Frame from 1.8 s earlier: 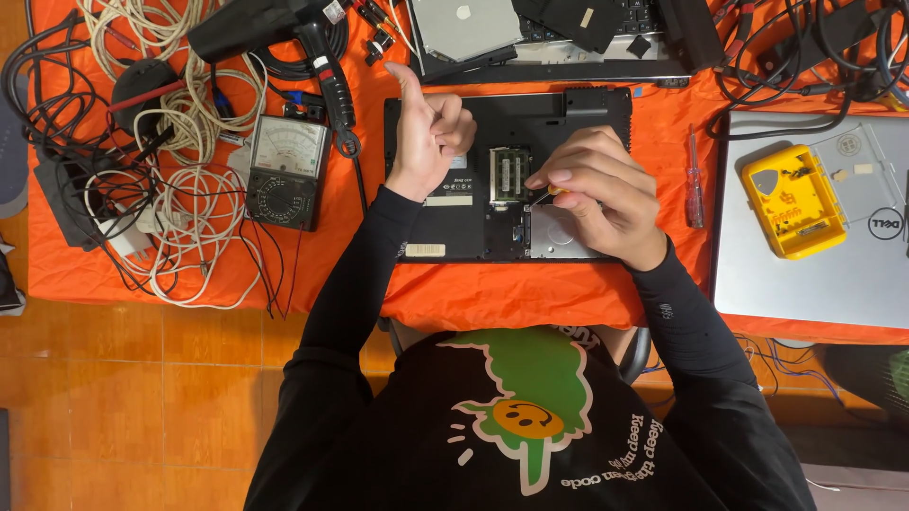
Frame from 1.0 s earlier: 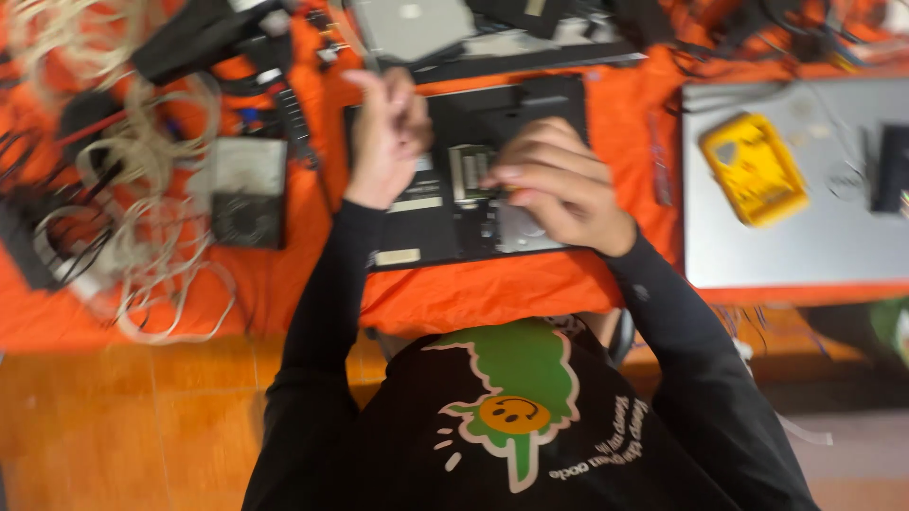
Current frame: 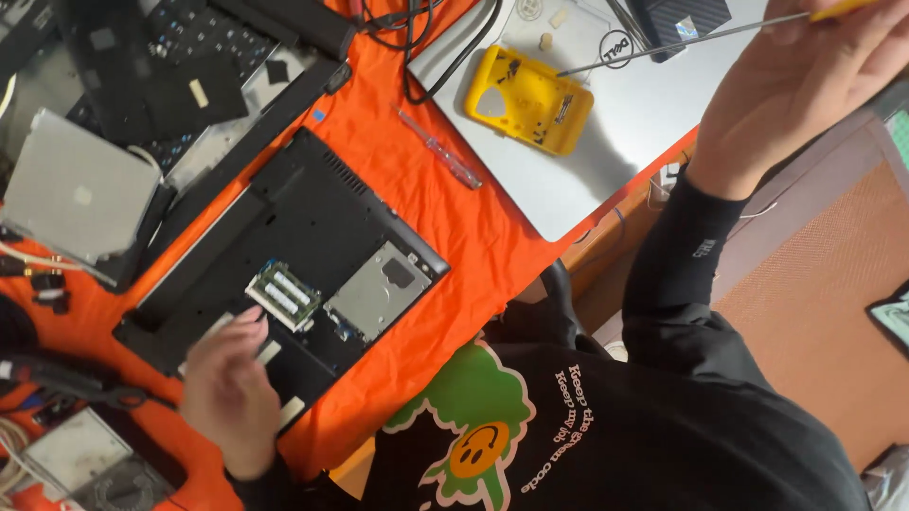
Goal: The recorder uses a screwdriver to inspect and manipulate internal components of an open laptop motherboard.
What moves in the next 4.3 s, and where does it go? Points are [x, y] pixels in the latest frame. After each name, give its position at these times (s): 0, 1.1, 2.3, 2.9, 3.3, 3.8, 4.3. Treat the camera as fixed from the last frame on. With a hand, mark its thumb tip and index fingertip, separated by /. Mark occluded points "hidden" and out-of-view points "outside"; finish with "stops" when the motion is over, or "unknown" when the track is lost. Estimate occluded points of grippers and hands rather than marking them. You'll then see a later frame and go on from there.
yellow and red screwdriver: [774, 21] [667, 108] [487, 248] [300, 351] [304, 340] [261, 446] [304, 391]
left hand: [234, 349]/[243, 335] [374, 422]/[367, 417] [380, 387]/[335, 386] [378, 391]/[355, 378] [383, 393]/[350, 382] [363, 399]/[277, 328] [63, 410]/[138, 336]
right hand: [850, 41]/outside [730, 109]/[706, 116] [491, 240]/[461, 217] [301, 363]/[283, 324] [307, 355]/[284, 320] [272, 461]/[227, 458] [310, 393]/[304, 383]

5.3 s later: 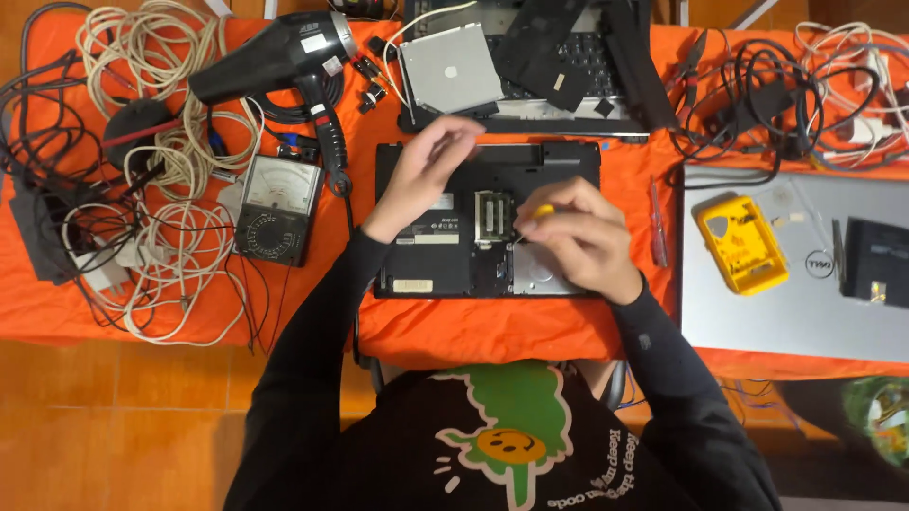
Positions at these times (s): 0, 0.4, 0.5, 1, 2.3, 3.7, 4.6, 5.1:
yellow and red screwdriver: [538, 214] [541, 215] [550, 209] [562, 211] [570, 207] [567, 210] [565, 211] [573, 208]
left hand: [469, 141]/[482, 135] [501, 190]/[506, 161] [502, 197]/[505, 165] [493, 182]/[489, 148] [392, 80]/[434, 119] [386, 79]/[409, 137] [406, 69]/[416, 103] [402, 65]/[412, 99]
right hand: [534, 232]/[530, 227] [537, 217]/[544, 196] [548, 211]/[549, 185] [563, 218]/[569, 185] [559, 206]/[572, 183] [550, 211]/[574, 181] [543, 220]/[573, 193] [561, 213]/[583, 179]

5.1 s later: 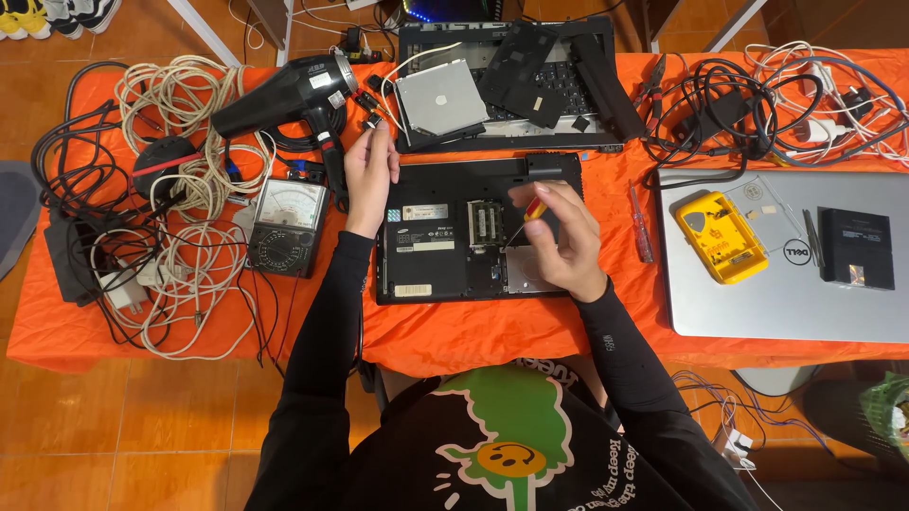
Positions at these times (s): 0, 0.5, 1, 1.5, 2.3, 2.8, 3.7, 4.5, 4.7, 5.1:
left hand: [381, 125]/[392, 153] [369, 123]/[382, 151] [308, 125]/[359, 132] [329, 128]/[368, 134] [361, 129]/[383, 136] [373, 131]/[389, 140] stops

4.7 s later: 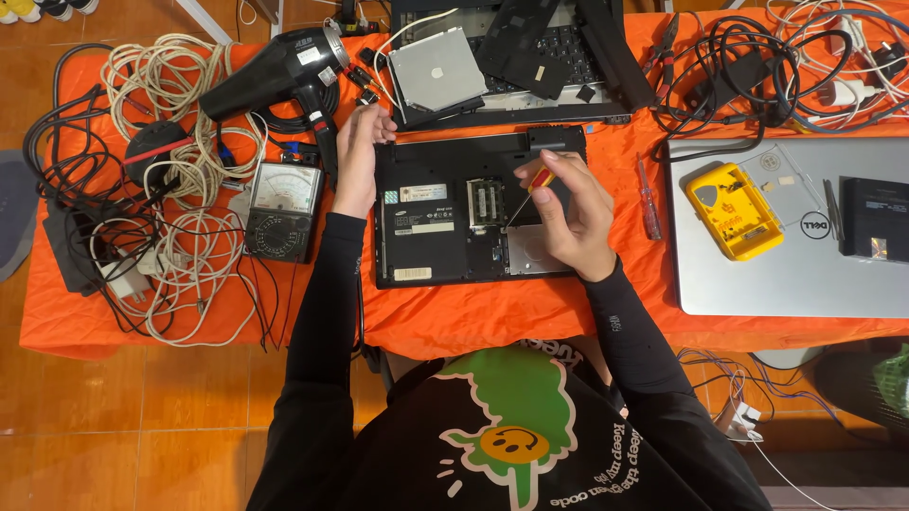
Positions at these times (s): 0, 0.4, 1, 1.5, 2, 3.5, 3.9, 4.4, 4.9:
yellow and red screwdriver: [537, 185] [536, 191] [530, 203] [528, 195] [528, 186] [541, 189] [537, 192] [543, 190] [548, 184]
left hand: [371, 107]/[388, 117] [370, 107]/[388, 117] [370, 113]/[384, 125] [365, 121]/[381, 129] [366, 110]/[382, 121] [320, 102]/[373, 132] [412, 132]/[410, 127] [425, 134]/[415, 150] [425, 141]/[410, 153]
right hand: [531, 189]/[541, 153] [521, 194]/[539, 167] [516, 211]/[534, 177] [517, 200]/[534, 158] [521, 194]/[535, 152] [531, 191]/[543, 157] [525, 194]/[539, 161] [528, 191]/[540, 158] [537, 187]/[549, 149]

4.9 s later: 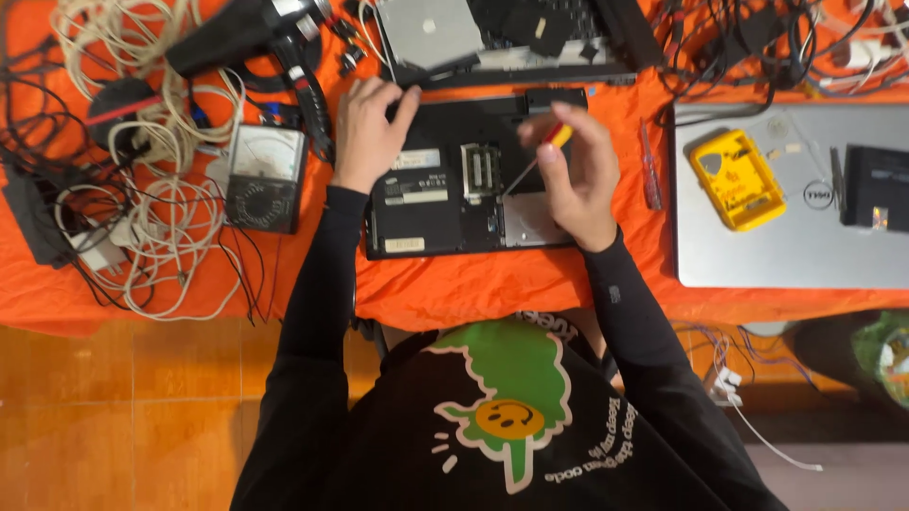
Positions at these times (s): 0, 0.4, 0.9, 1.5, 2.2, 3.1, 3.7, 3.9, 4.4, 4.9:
yellow and red screwdriver: [551, 146] [545, 145] [547, 144] [546, 144] [545, 149] [550, 148] [546, 143] [548, 143] [540, 163] [541, 160]
left hand: [417, 94]/[401, 106] [414, 101]/[399, 113] [414, 102]/[391, 107] [416, 105]/[397, 112] [417, 105]/[399, 112] [416, 108]/[400, 115] stops
right hand: [538, 148]/[554, 106] [544, 151]/[556, 110] [550, 149]/[558, 112] [547, 152]/[557, 110] [527, 158]/[553, 114] [551, 154]/[564, 103] [549, 149]/[566, 98] [551, 149]/[567, 100] [529, 173]/[549, 123] [526, 169]/[550, 126]

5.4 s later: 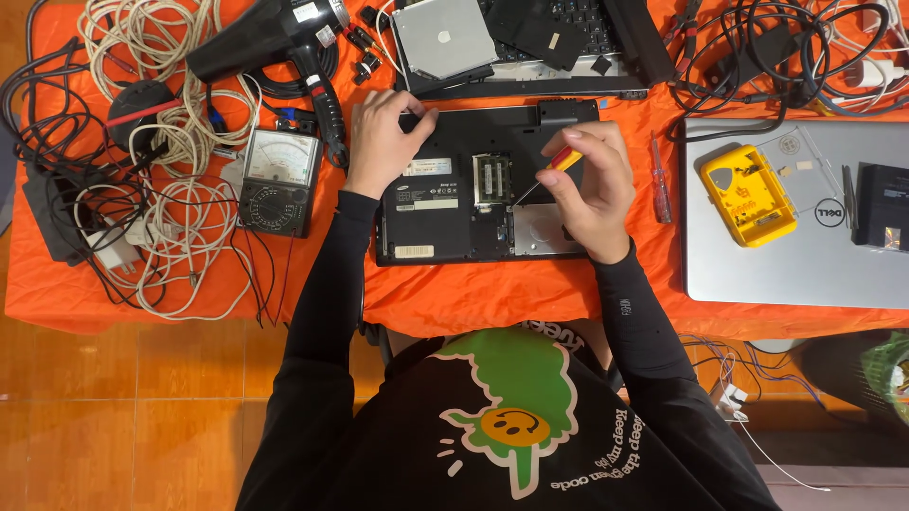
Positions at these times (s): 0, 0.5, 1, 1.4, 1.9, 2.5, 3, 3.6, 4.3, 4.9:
left hand: [436, 113]/[418, 119] [436, 112]/[419, 117] [436, 110]/[419, 116] [435, 110]/[419, 117] [435, 115]/[419, 121] [435, 116]/[420, 122] [434, 121]/[418, 128] [429, 129]/[412, 136] stops
right hand: [539, 174]/[566, 132] [561, 164]/[577, 116] [541, 171]/[569, 124] [544, 165]/[567, 125] [540, 176]/[561, 128] [544, 176]/[563, 129] [556, 170]/[569, 122] [550, 172]/[569, 127] [566, 164]/[597, 125] [556, 160]/[593, 127]

